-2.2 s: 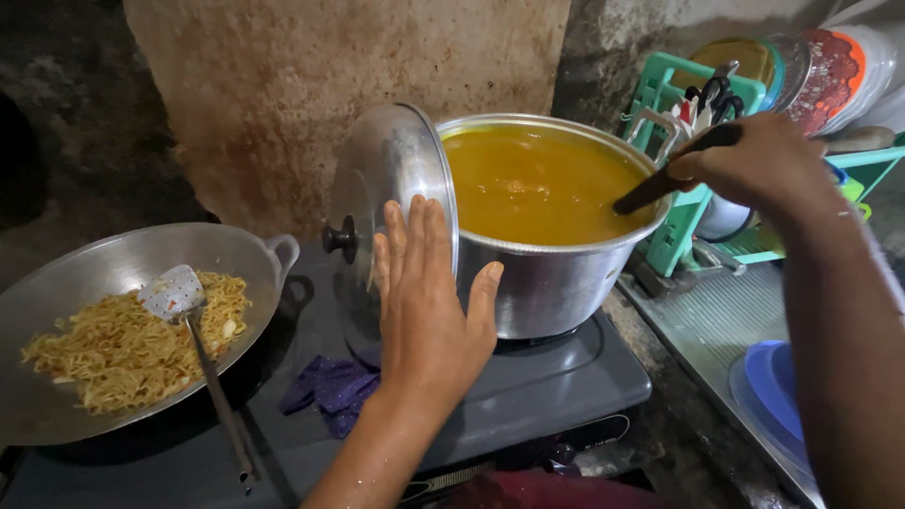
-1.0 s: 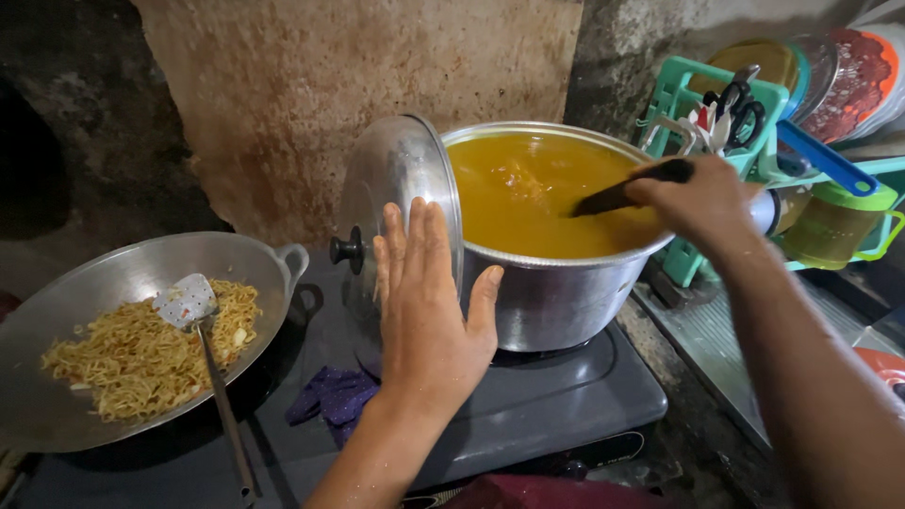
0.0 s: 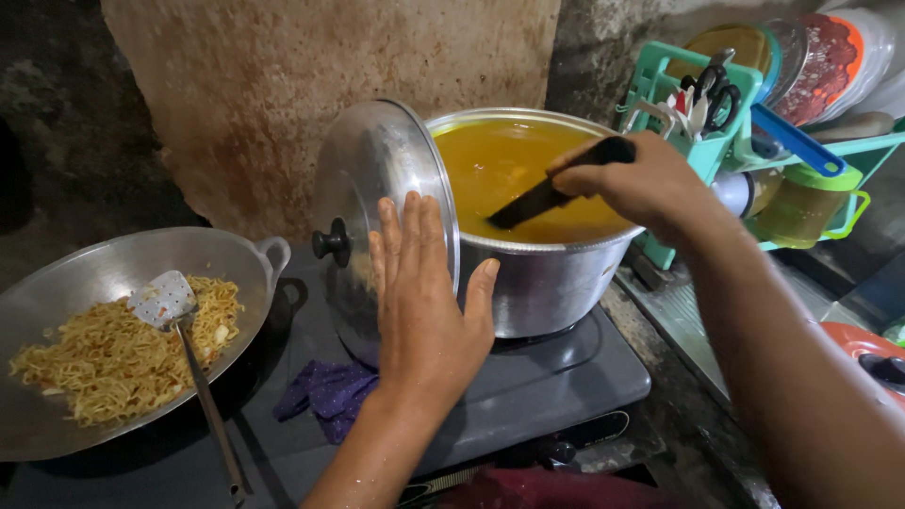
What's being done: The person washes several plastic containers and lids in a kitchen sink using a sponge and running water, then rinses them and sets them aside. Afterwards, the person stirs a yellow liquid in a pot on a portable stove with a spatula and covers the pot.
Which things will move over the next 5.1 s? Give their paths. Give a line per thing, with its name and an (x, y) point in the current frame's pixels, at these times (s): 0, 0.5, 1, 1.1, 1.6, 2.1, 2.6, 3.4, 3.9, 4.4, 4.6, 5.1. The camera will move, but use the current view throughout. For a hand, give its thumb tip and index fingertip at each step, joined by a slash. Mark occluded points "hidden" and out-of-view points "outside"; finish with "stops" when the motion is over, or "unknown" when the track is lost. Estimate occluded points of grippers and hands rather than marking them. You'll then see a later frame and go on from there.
black spatula: (549, 194) (610, 169) (672, 176) (642, 187) (556, 187) (657, 174) (614, 196) (720, 119) (726, 123) (730, 127) (732, 127) (735, 142)
left hand: (490, 268)/(424, 197) (488, 266)/(420, 196) (491, 268)/(425, 195) (490, 269)/(425, 194) (488, 267)/(422, 198) (491, 271)/(425, 199) (493, 269)/(424, 198) (500, 271)/(433, 201) (503, 271)/(437, 201) (507, 271)/(440, 201) (507, 271)/(442, 202) (524, 271)/(463, 198)
right hand: (573, 183)/(565, 170) (620, 161)/(625, 153) (693, 153)/(691, 146) (669, 160)/(665, 151) (579, 178)/(577, 164) (674, 166)/(677, 148) (651, 166)/(641, 157) (798, 115)/(792, 92) (809, 122)/(799, 101) (819, 129)/(802, 109) (820, 129)/(805, 109) (863, 135)/(843, 121)

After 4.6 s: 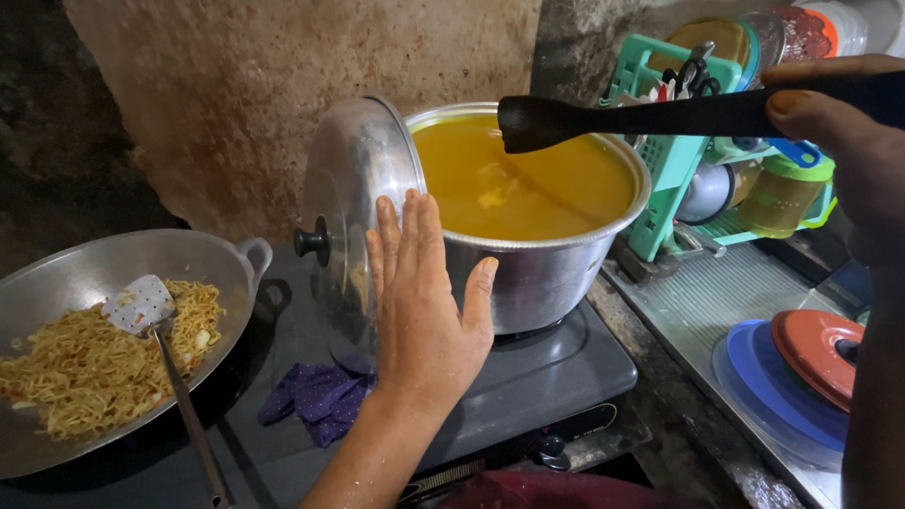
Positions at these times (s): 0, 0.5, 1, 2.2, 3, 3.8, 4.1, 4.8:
black spatula: (703, 116) (706, 130) (813, 173) (814, 148) (408, 147) (211, 203) (214, 202) (259, 168)
aluminium pot lid with black knob: (353, 226) (353, 226) (353, 226) (353, 226) (353, 226) (361, 226) (366, 222) (417, 144)
left hand: (489, 265)/(420, 197) (506, 264)/(442, 192) (573, 251)/(558, 191) (629, 234)/(619, 217) (427, 197)/(443, 196) (252, 256)/(274, 258) (252, 254)/(275, 255) (291, 212)/(310, 205)
right hand: (786, 114)/(771, 96) (826, 119)/(807, 106) outside outside/(889, 221) (469, 262)/(452, 232) (324, 253)/(316, 241) (294, 259)/(292, 252) (399, 98)/(391, 78)

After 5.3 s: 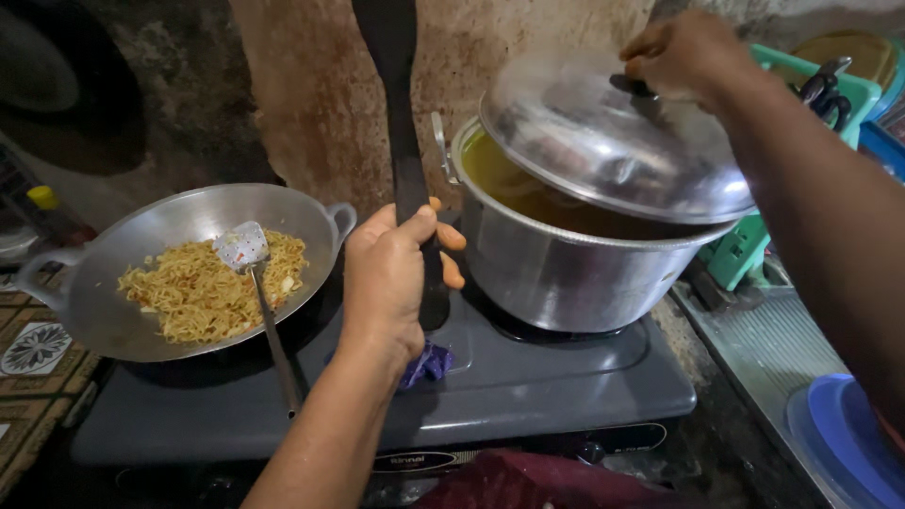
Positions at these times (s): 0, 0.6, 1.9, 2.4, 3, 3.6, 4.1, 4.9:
black spatula: (406, 148) (437, 157) (602, 144) (615, 147) (638, 131) stops
aluminium pot lid with black knob: (619, 130) (597, 157) (618, 134) stops
left hand: (428, 208)/(443, 205) (456, 217)/(470, 216) (565, 221)/(572, 244) (566, 226)/(569, 240) (525, 281)/(545, 245) (513, 296)/(521, 269) (623, 382)/(627, 361) (658, 421)/(683, 411)
right hand: (630, 70)/(627, 51) (600, 107)/(595, 89) (631, 146)/(613, 128) (636, 149)/(622, 130) (652, 148)/(652, 137) (601, 209)/(644, 215) (644, 401)/(638, 355) (760, 396)/(739, 363)

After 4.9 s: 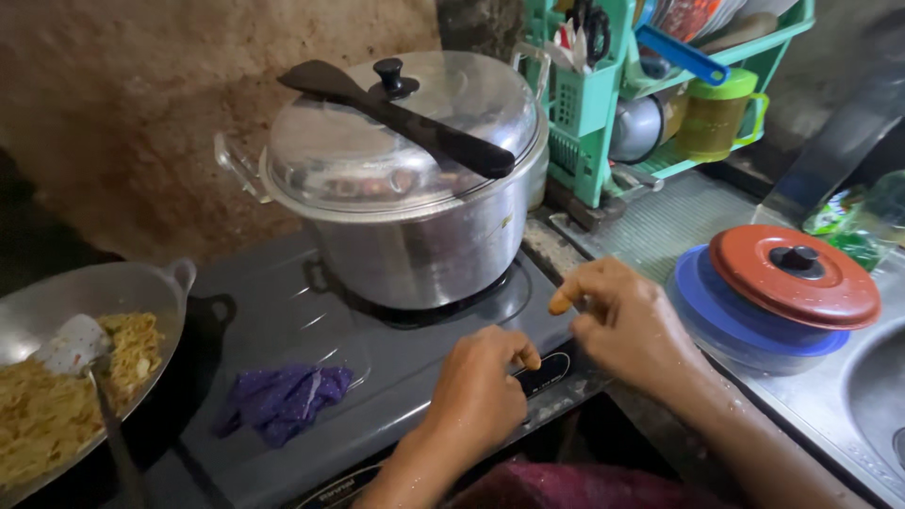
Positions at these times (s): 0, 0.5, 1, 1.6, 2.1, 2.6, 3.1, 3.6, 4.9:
left hand: (506, 382)/(525, 364) (544, 344)/(547, 321) (548, 323)/(539, 274) (546, 322)/(548, 270) (549, 307)/(551, 257) (586, 242)/(580, 212) (571, 228)/(562, 196) (564, 228)/(551, 197) (563, 228)/(551, 199)
right hand: (579, 329)/(557, 305) (576, 338)/(565, 304) (605, 302)/(609, 255) (663, 290)/(672, 254) (632, 260)/(634, 235) (619, 166)/(610, 164) (620, 139)/(631, 140) (605, 138)/(611, 137) (572, 139)/(572, 142)

